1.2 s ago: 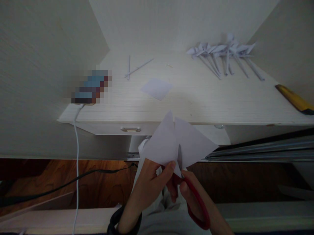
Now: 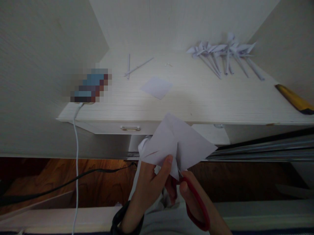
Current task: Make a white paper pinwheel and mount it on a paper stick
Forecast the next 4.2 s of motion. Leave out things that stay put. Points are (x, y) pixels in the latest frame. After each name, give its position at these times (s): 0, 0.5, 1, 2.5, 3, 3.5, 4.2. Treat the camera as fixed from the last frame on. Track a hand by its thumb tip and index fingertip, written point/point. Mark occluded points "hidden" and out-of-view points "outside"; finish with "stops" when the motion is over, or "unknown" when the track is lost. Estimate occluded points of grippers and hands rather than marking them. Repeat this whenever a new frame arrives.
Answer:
left hand: (167, 157)/(167, 167) (172, 158)/(172, 173) (173, 159)/(173, 176) (175, 160)/(174, 180) stops

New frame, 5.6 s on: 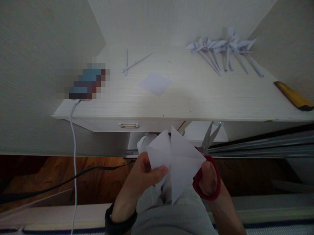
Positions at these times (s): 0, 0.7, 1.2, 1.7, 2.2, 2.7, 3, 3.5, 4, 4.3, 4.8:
large white paper square with diagonal slits: (172, 159) (182, 146) (186, 143) (159, 130) (161, 133) (162, 133) (160, 133) (162, 131) (164, 129) (169, 131) (172, 132)
red-handled scissors: (205, 159) (211, 165) (210, 169) (189, 171) (178, 179) stops
left hand: (166, 168)/(159, 166) (173, 156)/(169, 169) (181, 159)/(175, 169) (158, 147)/(155, 165) (157, 150)/(153, 166) (158, 150)/(156, 162) (158, 152)/(155, 162) (158, 150)/(157, 164) (164, 151)/(161, 169) (166, 154)/(164, 170) (165, 155)/(163, 170)
right hand: (198, 158)/(183, 156) (189, 162)/(186, 165) (188, 163)/(184, 168) (189, 176)/(176, 186) (183, 191)/(170, 195) (182, 193)/(169, 197) (185, 192)/(170, 198) (183, 195)/(170, 198) (181, 191)/(173, 194) (183, 190)/(174, 196) (183, 192)/(173, 199)

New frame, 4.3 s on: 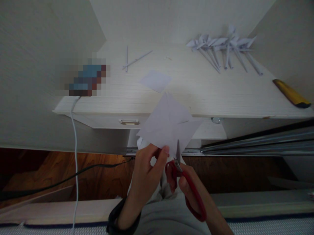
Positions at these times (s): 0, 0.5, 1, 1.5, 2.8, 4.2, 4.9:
large white paper square with diagonal slits: (169, 126) (172, 127) (172, 127) (172, 129) (174, 134) (169, 136) (171, 137)
red-handled scissors: (179, 170) (178, 170) (178, 171) (181, 172) (180, 174) (177, 177) (177, 176)
left hand: (166, 148)/(164, 163) (165, 148)/(163, 163) (165, 150)/(162, 165) (167, 152)/(163, 169) (166, 152)/(163, 168) (161, 152)/(158, 161) (164, 151)/(162, 164)
right hand: (182, 180)/(174, 188) (182, 182)/(172, 191) (180, 182)/(173, 193) (185, 184)/(174, 187) (183, 186)/(171, 190) (176, 188)/(171, 194) (177, 184)/(170, 192)

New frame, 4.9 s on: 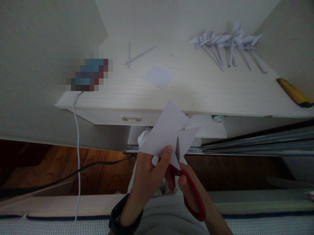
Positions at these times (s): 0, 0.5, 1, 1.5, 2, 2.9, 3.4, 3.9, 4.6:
large white paper square with diagonal slits: (174, 133) (174, 134) (173, 134) (180, 138) (178, 136) (174, 135) (170, 136) (171, 141) (174, 142)
left hand: (167, 147)/(165, 159) (167, 147)/(163, 161) (167, 147)/(164, 162) (172, 152)/(170, 172) (170, 152)/(168, 167) (169, 151)/(170, 163) (160, 145)/(159, 157) (161, 148)/(156, 167) (163, 149)/(157, 161)
right hand: (180, 177)/(172, 186) (178, 178)/(172, 189) (177, 183)/(172, 186) (182, 180)/(167, 175) (182, 180)/(173, 186) (179, 180)/(174, 185) (177, 183)/(174, 187) (179, 187)/(172, 185) (180, 183)/(175, 190)

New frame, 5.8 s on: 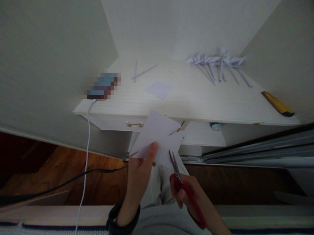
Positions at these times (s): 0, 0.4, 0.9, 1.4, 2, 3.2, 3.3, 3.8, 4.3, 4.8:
large white paper square with diagonal slits: (160, 139) (164, 146) (173, 158) (172, 176) (181, 212) (186, 221) (185, 222) (183, 226) (181, 223) (180, 205)
red-handled scissors: (179, 181) (200, 180) (213, 166) (209, 173) (207, 187) (211, 178) (210, 179) (208, 180) (203, 178) (203, 177)
left hand: (157, 145)/(157, 150) (163, 151)/(158, 163) (169, 165)/(160, 170) (160, 169)/(160, 164) (171, 184)/(175, 164) (185, 185)/(178, 187) (186, 187)/(179, 190) (182, 186)/(180, 191) (182, 183)/(182, 188) (180, 182)/(181, 185)
right hand: (181, 194)/(176, 199) (193, 187)/(181, 191) (193, 165)/(189, 164) (186, 171)/(187, 174) (190, 186)/(191, 188) (194, 183)/(190, 191) (191, 188)/(189, 192) (190, 195)/(187, 190) (179, 186)/(185, 188) (180, 176)/(183, 183)

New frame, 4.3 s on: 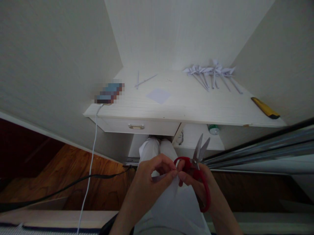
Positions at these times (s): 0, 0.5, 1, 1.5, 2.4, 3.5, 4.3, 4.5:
large white paper square with diagonal slits: (174, 202) (174, 189) (173, 186) (173, 188) (173, 193) stops
red-handled scissors: (194, 167) (194, 166) (191, 166) (192, 167) (191, 170) (191, 175) (190, 178) (190, 178)
left hand: (176, 171)/(176, 175) (175, 171)/(175, 173) (173, 167)/(173, 169) (173, 168)/(172, 169) (171, 168)/(171, 168) (170, 173)/(176, 171) (171, 176)/(173, 176) (172, 176)/(173, 177)
right hand: (174, 173)/(179, 177) (174, 166)/(177, 173) (169, 170)/(176, 169) (172, 166)/(175, 170) (172, 168)/(176, 170) (173, 176)/(173, 176) (172, 178)/(174, 182) (172, 178)/(174, 183)

